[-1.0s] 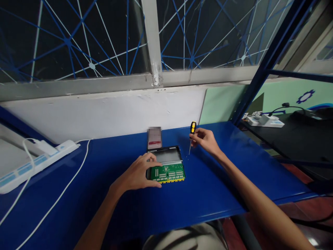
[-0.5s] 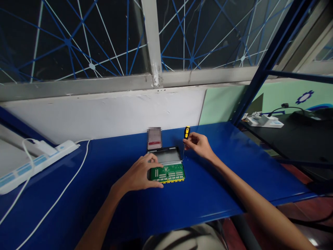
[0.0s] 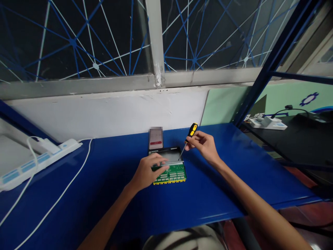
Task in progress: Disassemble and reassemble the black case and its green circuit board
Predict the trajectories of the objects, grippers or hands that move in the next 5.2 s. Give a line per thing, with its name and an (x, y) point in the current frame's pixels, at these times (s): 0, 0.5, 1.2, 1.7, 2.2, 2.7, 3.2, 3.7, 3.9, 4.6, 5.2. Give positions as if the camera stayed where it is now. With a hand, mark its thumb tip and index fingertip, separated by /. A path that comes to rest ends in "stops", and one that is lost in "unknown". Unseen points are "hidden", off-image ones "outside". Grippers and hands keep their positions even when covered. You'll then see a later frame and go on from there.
black and yellow screwdriver: (190, 136) (184, 142) (184, 142) (183, 143) (184, 143) (183, 144) (176, 151) (173, 155) (173, 155) (168, 154) (167, 157)
left hand: (168, 167)/(169, 162) (171, 168)/(171, 170) (169, 167)/(169, 170) (168, 167)/(169, 169) (168, 167)/(168, 169) (168, 167)/(168, 169) (172, 172)/(172, 173) (171, 175)/(171, 176) (171, 175)/(171, 176) (171, 174)/(172, 176) (166, 189)/(168, 168)
right hand: (188, 138)/(191, 141) (181, 145)/(183, 147) (181, 147)/(183, 147) (181, 149)/(182, 148) (181, 148)/(183, 148) (179, 151)/(181, 149) (174, 161)/(177, 161) (171, 165)/(173, 163) (171, 165)/(172, 162) (169, 161)/(163, 143) (170, 164)/(160, 148)

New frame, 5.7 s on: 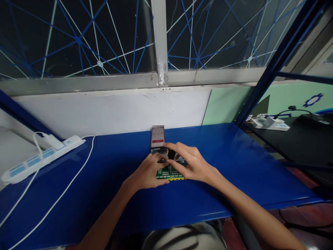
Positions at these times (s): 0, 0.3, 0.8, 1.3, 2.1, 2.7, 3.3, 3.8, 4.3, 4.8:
left hand: (168, 182)/(171, 167) (166, 181)/(170, 167) (169, 181)/(174, 164) (175, 169)/(174, 168) (176, 168)/(175, 170) (174, 169)/(176, 172) (174, 169)/(174, 172) (175, 169)/(175, 170) (175, 169)/(176, 172) (176, 169)/(176, 172)

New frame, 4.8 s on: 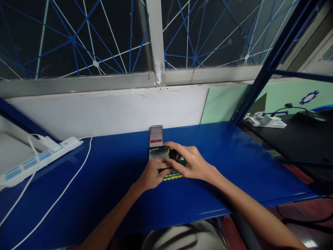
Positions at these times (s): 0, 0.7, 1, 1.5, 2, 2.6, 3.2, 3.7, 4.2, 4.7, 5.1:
black and yellow screwdriver: (172, 154) (195, 131) (192, 133) (192, 134) (187, 137) (190, 136) (189, 138) (192, 133) (186, 137) (184, 139) (183, 140)
left hand: (174, 168)/(175, 172) (175, 178)/(177, 168) (175, 179)/(177, 168) (172, 164)/(172, 161) (171, 162)/(172, 163) (167, 159)/(168, 155) (168, 159)/(168, 155) (176, 173)/(176, 160) (177, 180)/(177, 164) stops
right hand: (171, 160)/(164, 146) (191, 133)/(192, 122) (189, 135)/(189, 125) (188, 134)/(192, 122) (183, 139)/(187, 126) (186, 137)/(193, 124) (185, 139)/(192, 126) (188, 135)/(194, 120) (182, 141)/(184, 126) (180, 144)/(181, 130) (180, 146)/(180, 131)

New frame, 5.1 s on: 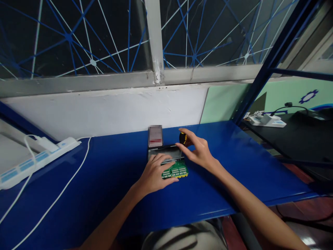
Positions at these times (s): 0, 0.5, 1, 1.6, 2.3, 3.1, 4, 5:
black and yellow screwdriver: (183, 140) (183, 142) (182, 143) (188, 136) (190, 133) (194, 132) (188, 136) (184, 141)
left hand: (176, 179)/(177, 165) (177, 175)/(177, 164) (182, 159)/(184, 160) (177, 159)/(179, 162) (176, 155)/(177, 158) (176, 156)/(177, 158) (177, 159)/(183, 158) (177, 160)/(183, 160)
right hand: (180, 146)/(180, 131) (182, 146)/(179, 134) (183, 150)/(177, 137) (190, 141)/(188, 126) (190, 137)/(192, 123) (192, 137)/(195, 122) (187, 140)/(185, 126) (184, 147)/(179, 134)

